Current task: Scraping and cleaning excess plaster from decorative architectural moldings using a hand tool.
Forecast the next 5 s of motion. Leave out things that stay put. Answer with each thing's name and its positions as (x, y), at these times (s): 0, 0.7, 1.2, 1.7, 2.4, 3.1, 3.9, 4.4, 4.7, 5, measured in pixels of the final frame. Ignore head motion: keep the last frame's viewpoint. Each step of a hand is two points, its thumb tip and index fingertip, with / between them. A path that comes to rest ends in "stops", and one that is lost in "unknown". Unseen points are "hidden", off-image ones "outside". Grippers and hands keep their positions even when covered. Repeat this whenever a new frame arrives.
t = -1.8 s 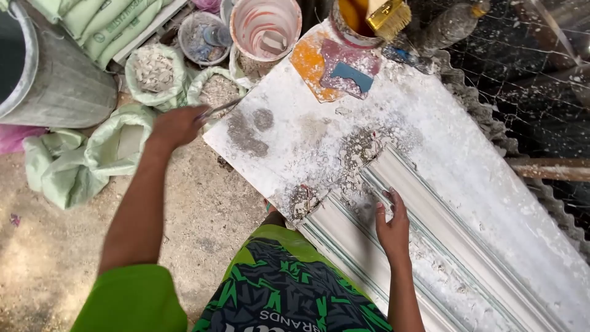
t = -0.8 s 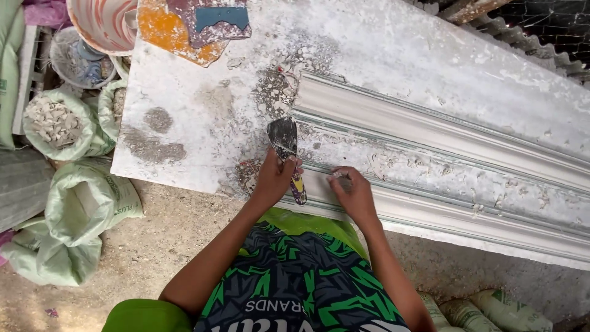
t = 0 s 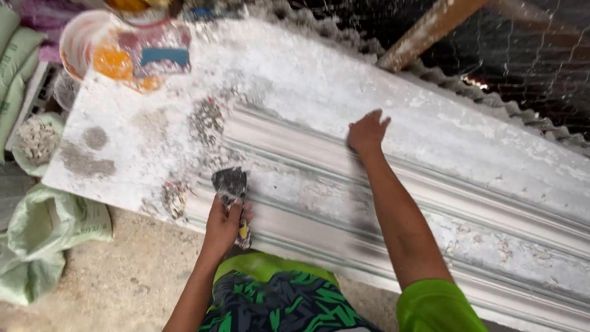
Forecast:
putty knife with purple and yellow handle: (236, 205) (244, 218) (263, 217) (286, 222) (231, 204) (214, 201) (268, 205) (212, 198) (238, 189) (231, 186)
left hand: (237, 202)/(238, 192) (241, 216)/(245, 212) (258, 218)/(267, 220) (271, 237)/(271, 218) (217, 205)/(222, 198) (195, 206)/(202, 195) (209, 254)/(200, 243) (210, 200)/(204, 191) (238, 193)/(233, 189) (232, 190)/(226, 188)
right hand: (351, 124)/(367, 118) (396, 110)/(403, 103) (302, 227)/(292, 205) (296, 235)/(294, 219) (233, 214)/(236, 201) (214, 216)/(217, 203) (273, 210)/(270, 210) (209, 256)/(216, 216) (309, 263)/(311, 251) (328, 296)/(330, 288)

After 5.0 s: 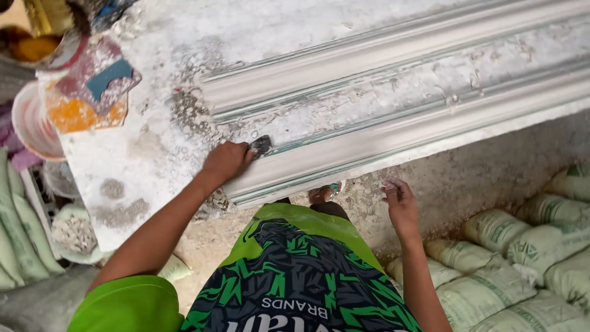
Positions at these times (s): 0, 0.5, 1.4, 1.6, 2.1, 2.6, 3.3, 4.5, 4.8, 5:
putty knife with purple and yellow handle: (250, 152) (333, 135) (423, 117) (346, 131) (407, 108) (388, 122) (495, 98) (480, 96) (488, 100) (543, 88)
left hand: (253, 154)/(246, 158) (337, 136)/(335, 136) (422, 120)/(425, 118) (351, 138)/(350, 136) (412, 112)/(401, 118) (396, 126)/(391, 120) (499, 95)/(498, 94) (487, 99)/(486, 91) (490, 104)/(490, 98) (552, 88)/(549, 85)
right hand: (390, 186)/(387, 180) (397, 153)/(401, 144) (484, 125)/(493, 113) (483, 123)/(497, 110) (475, 123)/(495, 113) (476, 153)/(487, 147) (510, 119)/(525, 106) (572, 106)/(580, 92) (589, 128)/outside (583, 112)/outside

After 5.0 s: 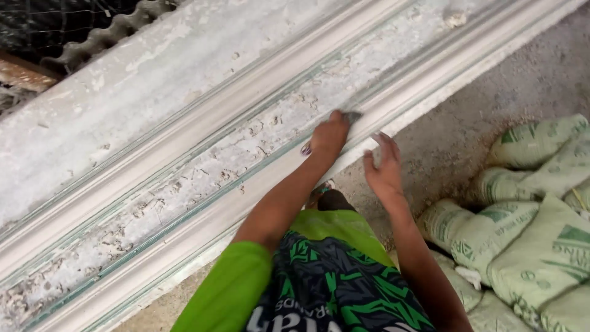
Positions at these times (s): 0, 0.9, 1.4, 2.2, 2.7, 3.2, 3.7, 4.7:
putty knife with purple and yellow handle: (333, 132) (379, 82) (305, 147) (263, 158) (422, 57) (375, 99) (484, 24) (453, 45)
left hand: (339, 131)/(339, 126) (387, 79)/(381, 90) (305, 144)/(311, 131) (270, 153)/(260, 166) (432, 50)/(427, 57) (377, 105)/(380, 92) (491, 20)/(481, 19) (457, 47)/(458, 34)
right hand: (368, 151)/(374, 134) (435, 93)/(434, 81) (455, 69)/(467, 51) (457, 67)/(468, 48) (459, 65)/(470, 50) (454, 60)/(461, 52) (508, 49)/(499, 43) outside

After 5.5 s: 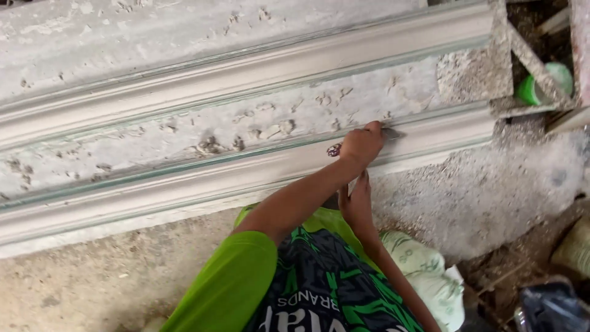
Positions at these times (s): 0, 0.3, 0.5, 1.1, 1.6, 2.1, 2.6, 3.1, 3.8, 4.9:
putty knife with purple and yellow handle: (363, 141) (253, 151) (188, 162) (378, 129) (309, 152) (455, 115) (432, 106) (437, 125) (394, 81) (407, 163)
left hand: (368, 141)/(370, 138) (252, 156)/(250, 155) (196, 164)/(186, 172) (381, 134)/(383, 127) (310, 150)/(319, 143) (453, 124)/(454, 118) (454, 110)/(429, 121) (437, 132)/(439, 123) (402, 84)/(386, 89) (396, 179)/(397, 164)
right hand: (344, 178)/(362, 160) (415, 160)/(431, 144) (434, 147)/(449, 132) (438, 148)/(458, 139) (452, 152)/(443, 152) (456, 152)/(438, 145) (452, 151)/(428, 145) (455, 155)/(429, 151) (457, 189)/(438, 181) (462, 159)/(446, 154)

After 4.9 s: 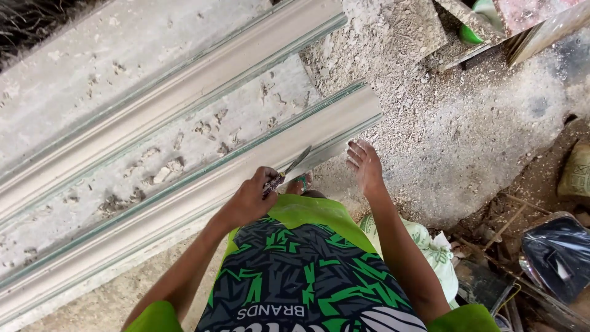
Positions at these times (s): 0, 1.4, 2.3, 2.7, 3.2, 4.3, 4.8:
putty knife with purple and yellow handle: (284, 172) (255, 199) (382, 136) (346, 154) (314, 78) (290, 185) (275, 192)
left hand: (274, 193)/(276, 176) (253, 216)/(259, 205) (382, 152)/(384, 144) (342, 171)/(347, 158) (303, 94)/(316, 80) (316, 185)/(291, 193) (297, 186)/(276, 195)
right hand: (366, 143)/(358, 139) (324, 187)/(310, 186) (402, 128)/(391, 126) (402, 134)/(384, 134) (437, 140)/(418, 139) (333, 151)/(323, 138) (317, 164)/(298, 148)

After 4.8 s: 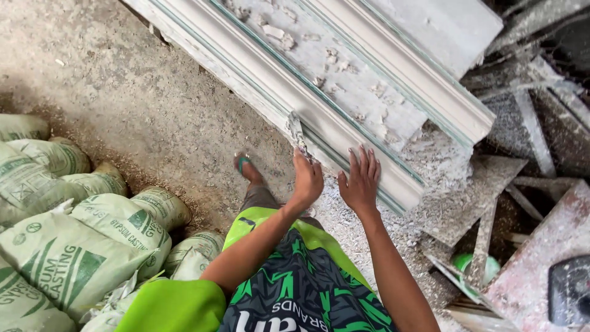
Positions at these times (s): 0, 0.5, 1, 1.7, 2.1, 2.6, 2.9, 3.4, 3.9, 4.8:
putty knife with purple and yellow handle: (301, 145) (249, 103) (211, 65) (160, 25) outside outside outside outside outside outside
left hand: (317, 163)/(297, 147) (262, 110)/(248, 102) (223, 79)/(213, 71) (175, 37)/(165, 35) (129, 3)/outside outside (126, 10)/(119, 5) outside outside outside
right hand: (341, 173)/(350, 150) (337, 167)/(345, 146) (271, 108)/(269, 84) (246, 82)/(244, 58) (247, 83)/(243, 58) (218, 56)/(214, 33) (148, 4)/outside outside outside outside

